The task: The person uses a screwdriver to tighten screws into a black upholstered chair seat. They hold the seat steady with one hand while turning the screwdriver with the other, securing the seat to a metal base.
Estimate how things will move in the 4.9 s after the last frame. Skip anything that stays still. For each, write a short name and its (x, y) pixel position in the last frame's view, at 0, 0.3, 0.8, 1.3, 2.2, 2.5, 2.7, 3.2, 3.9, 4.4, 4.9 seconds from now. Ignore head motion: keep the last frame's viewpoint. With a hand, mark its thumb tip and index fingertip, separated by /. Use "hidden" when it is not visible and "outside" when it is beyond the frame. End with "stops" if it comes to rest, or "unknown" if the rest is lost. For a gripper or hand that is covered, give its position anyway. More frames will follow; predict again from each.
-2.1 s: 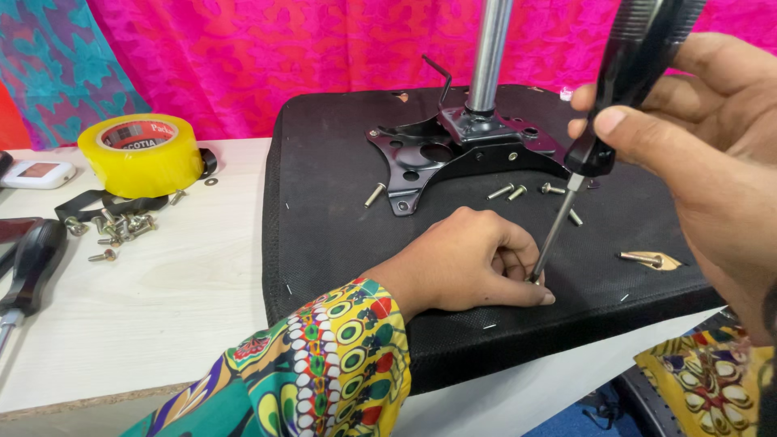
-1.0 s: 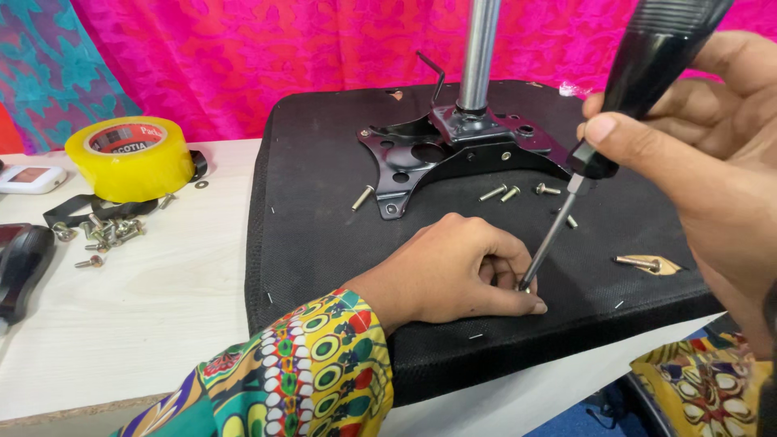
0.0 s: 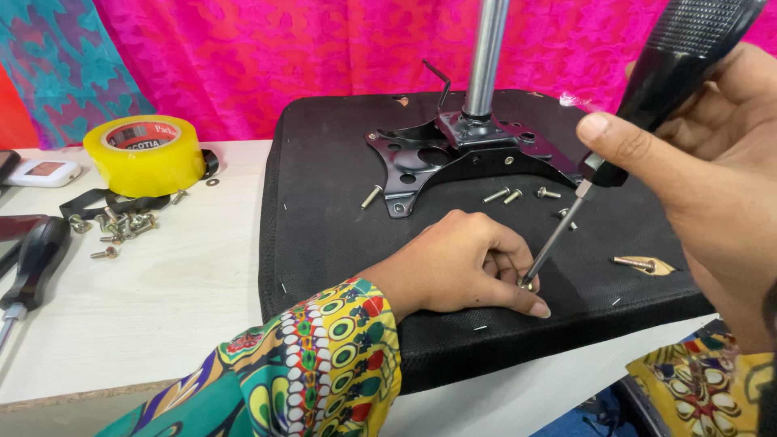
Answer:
black-handled screwdriver: (639, 112) (647, 117) (637, 115) (625, 124) (647, 130) (659, 128) (637, 116) (619, 116) (658, 130) (640, 133) (650, 135)
left hand: (541, 316)/(520, 294) (541, 317)/(518, 293) (541, 310)/(524, 294) (540, 313)/(520, 293) (547, 315)/(545, 184) (552, 315)/(545, 167) (546, 309)/(559, 257) (542, 301)/(559, 270) (545, 315)/(536, 287) stops
right hand: (588, 121)/(610, 62) (648, 126)/(645, 72) (622, 139)/(656, 80) (624, 148)/(639, 91) (629, 143)/(664, 83) (613, 132)/(663, 70) (618, 134)/(666, 75) (590, 137)/(611, 92) (596, 132)/(659, 102) (592, 144)/(624, 101) (604, 156)/(644, 105)

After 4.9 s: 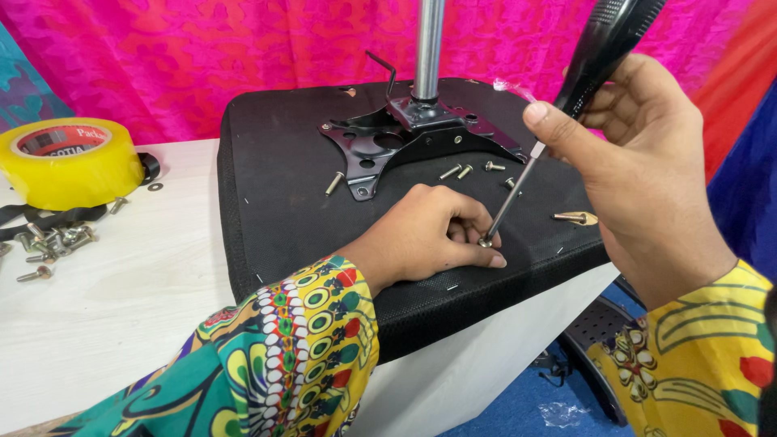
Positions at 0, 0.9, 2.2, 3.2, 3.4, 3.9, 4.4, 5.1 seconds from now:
black-handled screwdriver: (573, 95) (589, 84) (595, 80) (587, 86) (582, 90) (571, 86) (567, 83) (586, 89)
left hand: (501, 266)/(493, 248) (495, 269)/(486, 247) (495, 264)/(490, 245) (486, 266)/(489, 251) (487, 267)/(493, 251) (483, 260)/(493, 246) stops
right hand: (538, 115)/(567, 69) (564, 102)/(567, 70) (543, 97)/(566, 62) (567, 99)/(590, 25) (537, 110)/(572, 34) (540, 107)/(585, 31) (548, 103)/(581, 29) (550, 110)/(582, 43)

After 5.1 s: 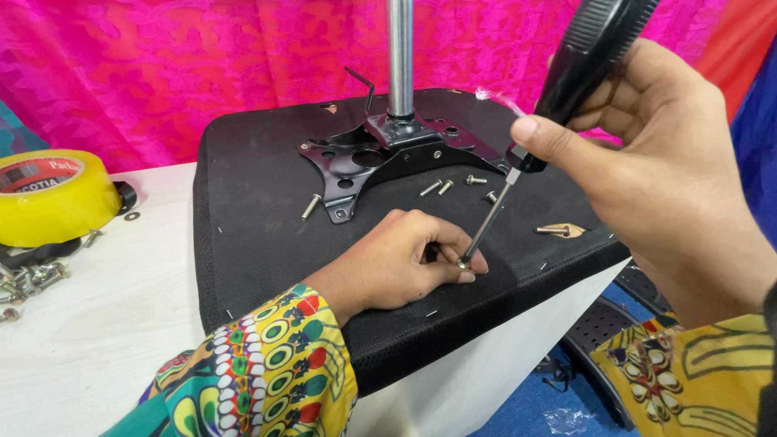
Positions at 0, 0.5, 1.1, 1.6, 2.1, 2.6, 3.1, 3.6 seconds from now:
black-handled screwdriver: (555, 108) (556, 106) (551, 109) (557, 109) (546, 103) (549, 101) (542, 96) (542, 102)
left hand: (464, 277)/(480, 267) (460, 273)/(481, 264) (463, 280)/(478, 269) (463, 280)/(478, 268) (463, 282)/(477, 268) (463, 280)/(477, 268) (465, 280)/(480, 269) (459, 276)/(483, 241)
right hand: (520, 131)/(547, 63) (526, 118)/(551, 58) (514, 132)/(549, 45) (517, 125)/(543, 63) (526, 123)/(549, 45) (549, 113)/(573, 36) (541, 107)/(553, 38) (543, 105)/(551, 42)

